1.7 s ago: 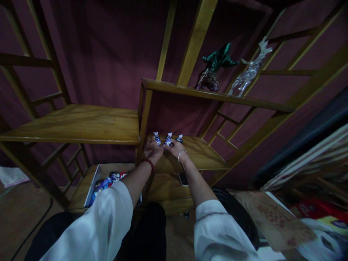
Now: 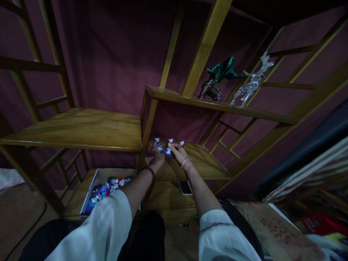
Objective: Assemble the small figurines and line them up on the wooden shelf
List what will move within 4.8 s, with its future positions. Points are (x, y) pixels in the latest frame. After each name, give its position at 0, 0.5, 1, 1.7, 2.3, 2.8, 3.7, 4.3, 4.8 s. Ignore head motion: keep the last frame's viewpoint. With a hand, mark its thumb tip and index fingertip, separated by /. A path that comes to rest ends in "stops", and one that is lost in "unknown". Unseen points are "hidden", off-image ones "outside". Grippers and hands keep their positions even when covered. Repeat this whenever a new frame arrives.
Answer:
right hand: (169, 145)/(169, 147) (170, 145)/(168, 147) (170, 144)/(169, 145) (166, 153)/(168, 149) stops

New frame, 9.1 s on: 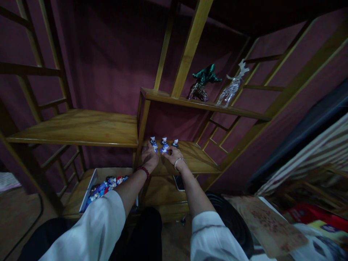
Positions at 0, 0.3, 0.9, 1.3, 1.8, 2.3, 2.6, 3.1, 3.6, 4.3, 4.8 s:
left hand: (155, 153)/(148, 142) (155, 153)/(148, 142) (156, 154)/(149, 142) (154, 159)/(151, 145) (155, 171)/(163, 164) (149, 195)/(154, 190) (136, 197)/(140, 193) (113, 210)/(119, 203) (105, 214)/(108, 207) (106, 217)/(109, 205) (103, 220)/(109, 208)
right hand: (164, 153)/(166, 150) (164, 153)/(166, 150) (163, 155)/(166, 149) (164, 156)/(167, 150) (170, 161)/(171, 159) (152, 190)/(148, 185) (139, 195)/(134, 189) (120, 202)/(115, 199) (119, 203)/(115, 202) (121, 202)/(119, 198) (115, 204)/(114, 201)

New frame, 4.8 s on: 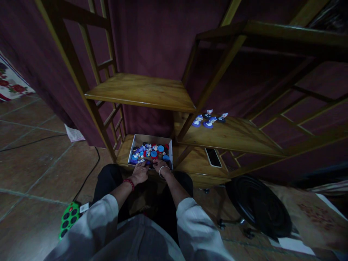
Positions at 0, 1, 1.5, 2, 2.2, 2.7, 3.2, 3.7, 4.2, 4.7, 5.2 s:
right hand: (154, 165)/(152, 163) (158, 162)/(156, 160) (157, 159)/(156, 159) (158, 161)/(156, 159) (155, 164)/(153, 160) (154, 164)/(155, 161) (156, 164)/(156, 158) (156, 161)/(156, 161) (158, 161)/(158, 157) (160, 162)/(158, 155) (161, 163)/(158, 157)

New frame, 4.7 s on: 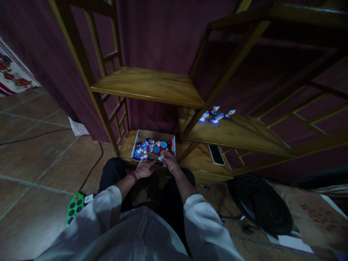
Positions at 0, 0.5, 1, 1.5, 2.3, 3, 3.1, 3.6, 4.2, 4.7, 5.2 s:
left hand: (153, 170)/(156, 162) (152, 171)/(156, 165) (155, 166)/(156, 163) (156, 163)/(157, 159) (156, 163)/(157, 157) (155, 163)/(157, 158) (155, 163)/(157, 158) (155, 162)/(157, 159) (156, 162)/(157, 159) (152, 160)/(156, 158) (143, 154)/(145, 152)

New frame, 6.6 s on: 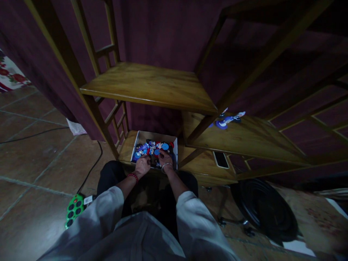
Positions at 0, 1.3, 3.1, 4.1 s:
right hand: (160, 155)/(158, 151) (162, 157)/(161, 155) stops

